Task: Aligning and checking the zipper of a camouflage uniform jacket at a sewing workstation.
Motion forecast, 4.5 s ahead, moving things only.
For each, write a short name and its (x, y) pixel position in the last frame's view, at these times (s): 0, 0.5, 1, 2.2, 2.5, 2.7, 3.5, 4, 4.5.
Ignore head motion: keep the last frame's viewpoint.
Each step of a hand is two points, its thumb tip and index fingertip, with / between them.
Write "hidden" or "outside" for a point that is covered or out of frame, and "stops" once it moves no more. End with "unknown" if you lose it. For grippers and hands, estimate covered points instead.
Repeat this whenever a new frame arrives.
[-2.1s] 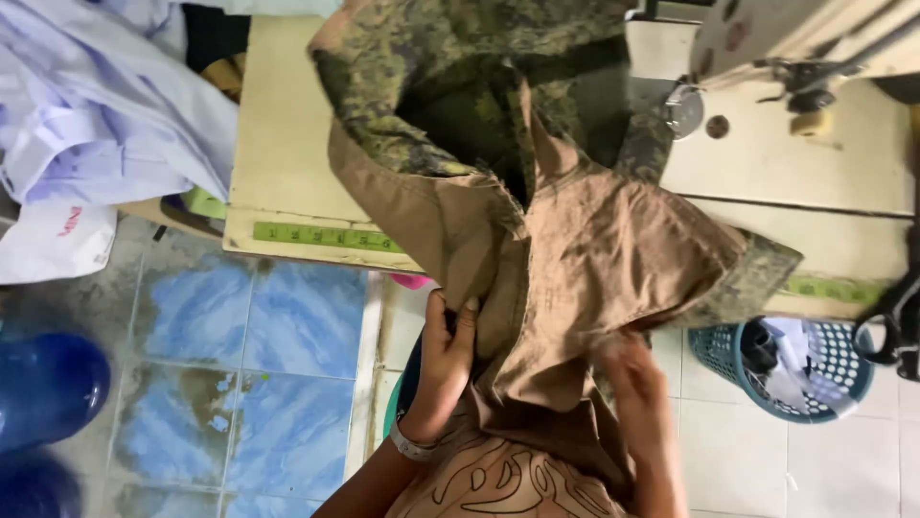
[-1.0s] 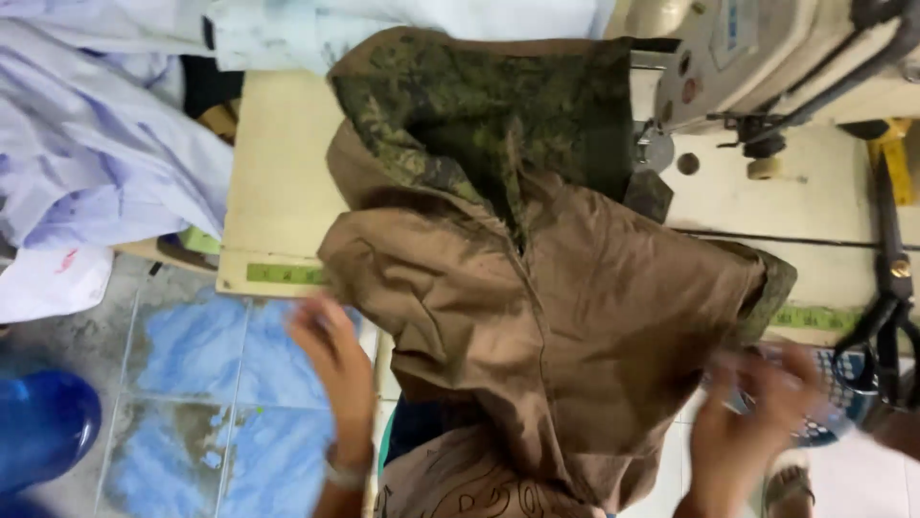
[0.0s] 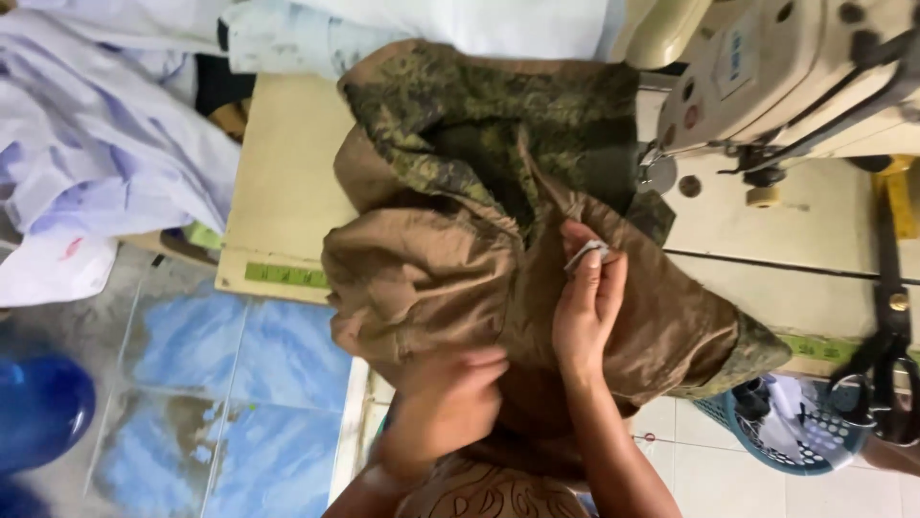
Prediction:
camouflage jacket with brown lining: (525, 248) (518, 254) (511, 252) (507, 258) stops
small silver razor blade: (586, 255) (579, 286) (576, 279) (524, 299) (507, 298) (503, 299) (499, 299) (501, 300) (510, 306)
left hand: (499, 371)/(496, 356) (487, 304)/(499, 290) (522, 282)/(485, 256) (495, 294)/(489, 300) (490, 294)/(488, 298) (485, 291)/(485, 297) (482, 292)/(482, 298) (481, 290)/(482, 299) (482, 300)/(483, 302)
right hand: (597, 252)/(580, 248) (589, 286)/(574, 293) (584, 274)/(570, 277) (526, 293)/(518, 300) (510, 298)/(516, 313) (506, 302)/(514, 315) (502, 303)/(509, 314) (500, 305)/(508, 318) (511, 301)/(516, 313)

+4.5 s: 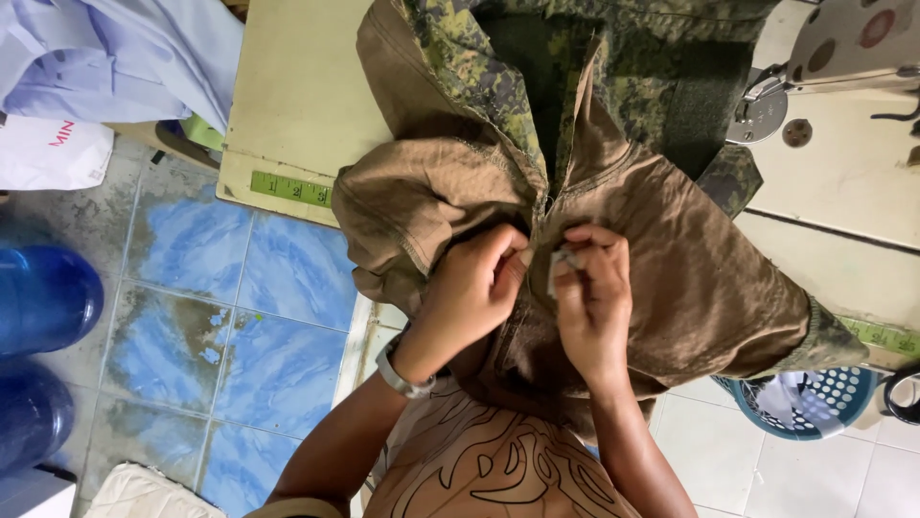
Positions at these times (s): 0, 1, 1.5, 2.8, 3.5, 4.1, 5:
small silver razor blade: (561, 265) (543, 270) (540, 269) (560, 273) (535, 284) stops
left hand: (529, 254)/(529, 257) (523, 268)/(522, 268) (520, 268)/(521, 270) (532, 289)/(512, 280) (519, 281)/(520, 284) (515, 278)/(520, 286) (519, 276)/(513, 280)
right hand: (564, 260)/(566, 275) (545, 270)/(550, 281) (541, 273)/(543, 284) (563, 265)/(558, 278) (539, 286)/(538, 295) (531, 289)/(534, 299) (533, 291)/(535, 301)

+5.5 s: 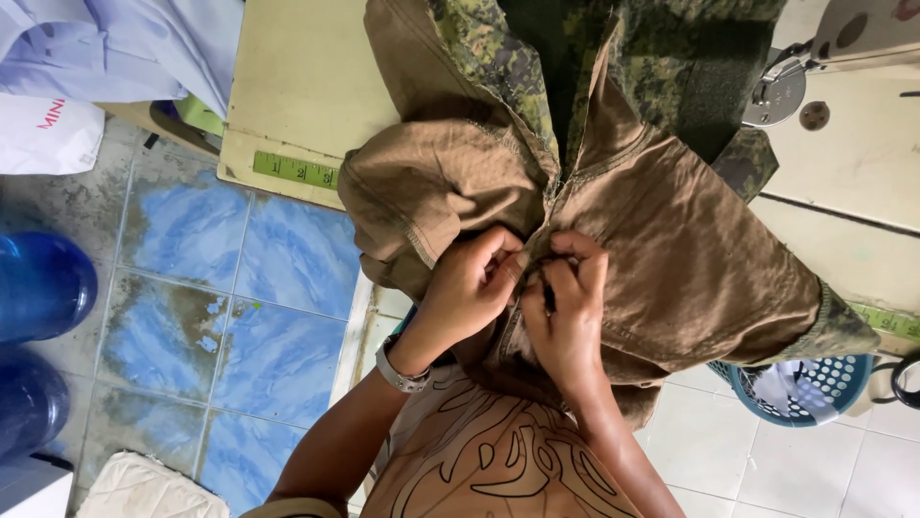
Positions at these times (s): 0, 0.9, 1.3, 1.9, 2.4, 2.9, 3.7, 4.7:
small silver razor blade: (538, 270) (542, 280) (536, 284) (537, 284) (538, 287) (536, 288) (531, 289) (563, 300)
left hand: (527, 258)/(525, 258) (527, 276)/(524, 279) (526, 273)/(523, 277) (521, 273)/(518, 276) (522, 276)/(517, 276) (522, 284)/(520, 283) (517, 281)/(517, 284) (483, 273)/(494, 269)
right hand: (538, 278)/(540, 280) (542, 280)/(550, 292) (537, 285)/(546, 297) (541, 286)/(547, 300) (539, 289)/(547, 298) (538, 291)/(541, 297) (531, 294)/(533, 302) (562, 288)/(559, 297)

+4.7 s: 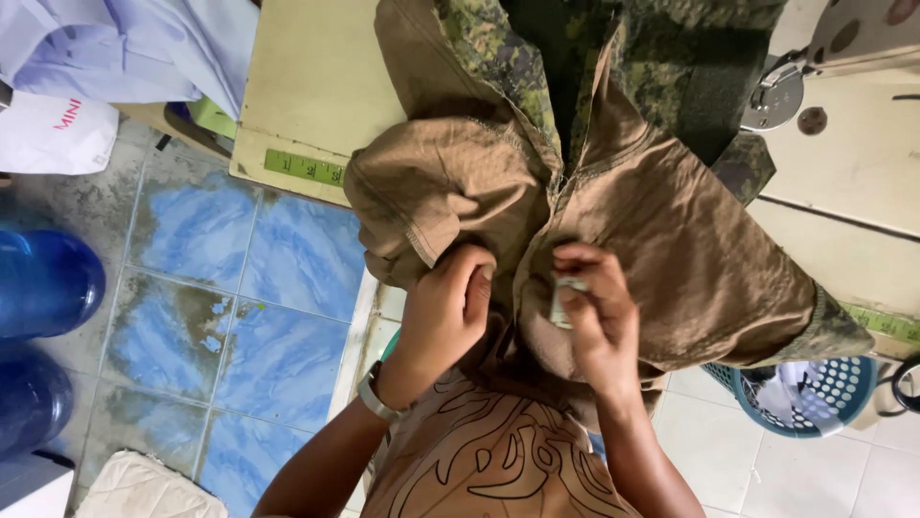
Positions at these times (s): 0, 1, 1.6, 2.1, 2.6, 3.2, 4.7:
small silver razor blade: (563, 298) (591, 245) (634, 214) (595, 229) (572, 227) (573, 227) (558, 234)
left hand: (485, 270)/(496, 267) (532, 235)/(539, 220) (537, 235)/(554, 223) (544, 213)/(540, 230) (540, 210)/(540, 229) (546, 212)/(543, 226) (531, 216)/(541, 223)
right hand: (562, 286)/(559, 295) (594, 230)/(594, 260) (640, 205)/(634, 213) (592, 222)/(587, 233) (568, 235)/(575, 240) (568, 234)/(578, 237) (553, 242)/(564, 252)

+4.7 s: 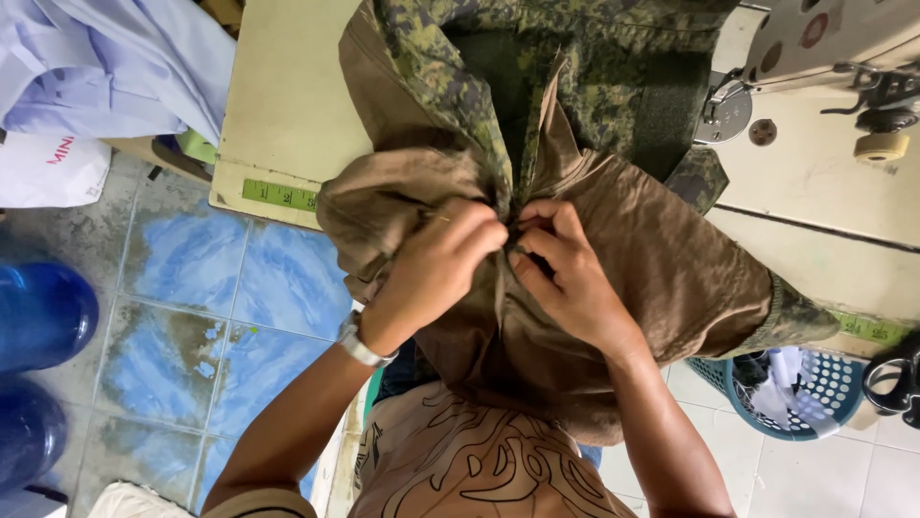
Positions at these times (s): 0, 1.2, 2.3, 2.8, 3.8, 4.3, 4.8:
camouflage jacket with brown lining: (526, 199) (521, 190) (529, 179) (494, 199) (489, 195) (480, 185) (480, 192)
small silver razor blade: (515, 248) (586, 95) (567, 223) (544, 234) (550, 250) (481, 223) (469, 251)
left hand: (488, 232)/(499, 239) (339, 134)/(343, 115) (439, 291)/(376, 271) (311, 257)/(305, 253) (460, 221)/(445, 226) (440, 237)/(439, 240) (435, 237)/(438, 237)
right hand: (511, 256)/(522, 265) (603, 85)/(600, 104) (581, 218)/(569, 209) (555, 228)/(544, 222) (562, 241)/(546, 237) (481, 211)/(465, 216) (473, 237)/(465, 240)

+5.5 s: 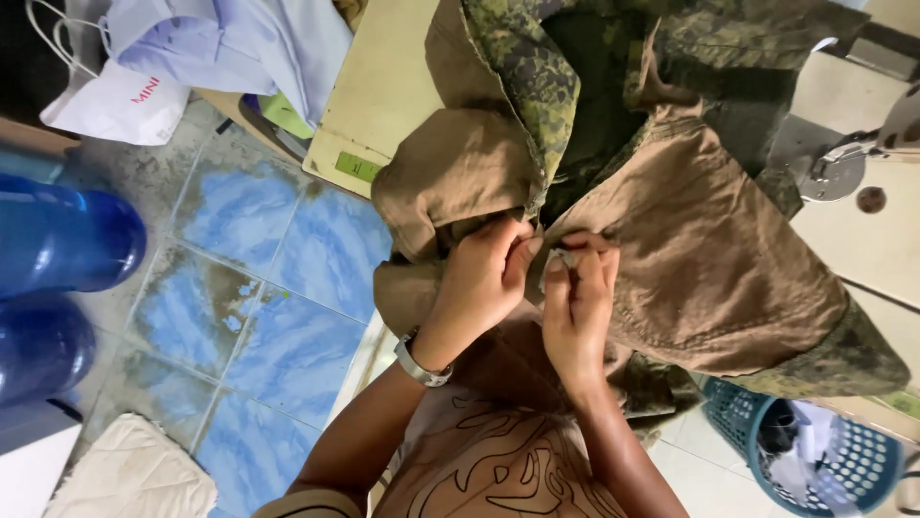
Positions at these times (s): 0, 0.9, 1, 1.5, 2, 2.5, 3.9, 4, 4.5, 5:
camouflage jacket with brown lining: (589, 201) (588, 202) (587, 203) (582, 203) (583, 202) (579, 202) stops
small silver razor blade: (558, 262) (552, 252) (548, 252) (545, 254) (543, 257) (552, 255) (529, 265) (529, 265) (525, 268) (551, 262)
left hand: (537, 241)/(532, 243) (539, 237)/(534, 239) (538, 237)/(536, 239) (530, 238)/(527, 245) (526, 238)/(525, 245) (514, 239)/(513, 243) (513, 249)/(511, 258) (513, 249)/(511, 255) (511, 249)/(509, 256) (500, 271)/(499, 266)
right hand: (563, 260)/(559, 258) (548, 255)/(552, 266) (547, 258)/(550, 269) (546, 258)/(544, 275) (541, 264)/(545, 275) (549, 259)/(550, 273) (530, 268)/(531, 282) (530, 268)/(528, 282) (527, 273)/(526, 284) (555, 257)/(550, 272)

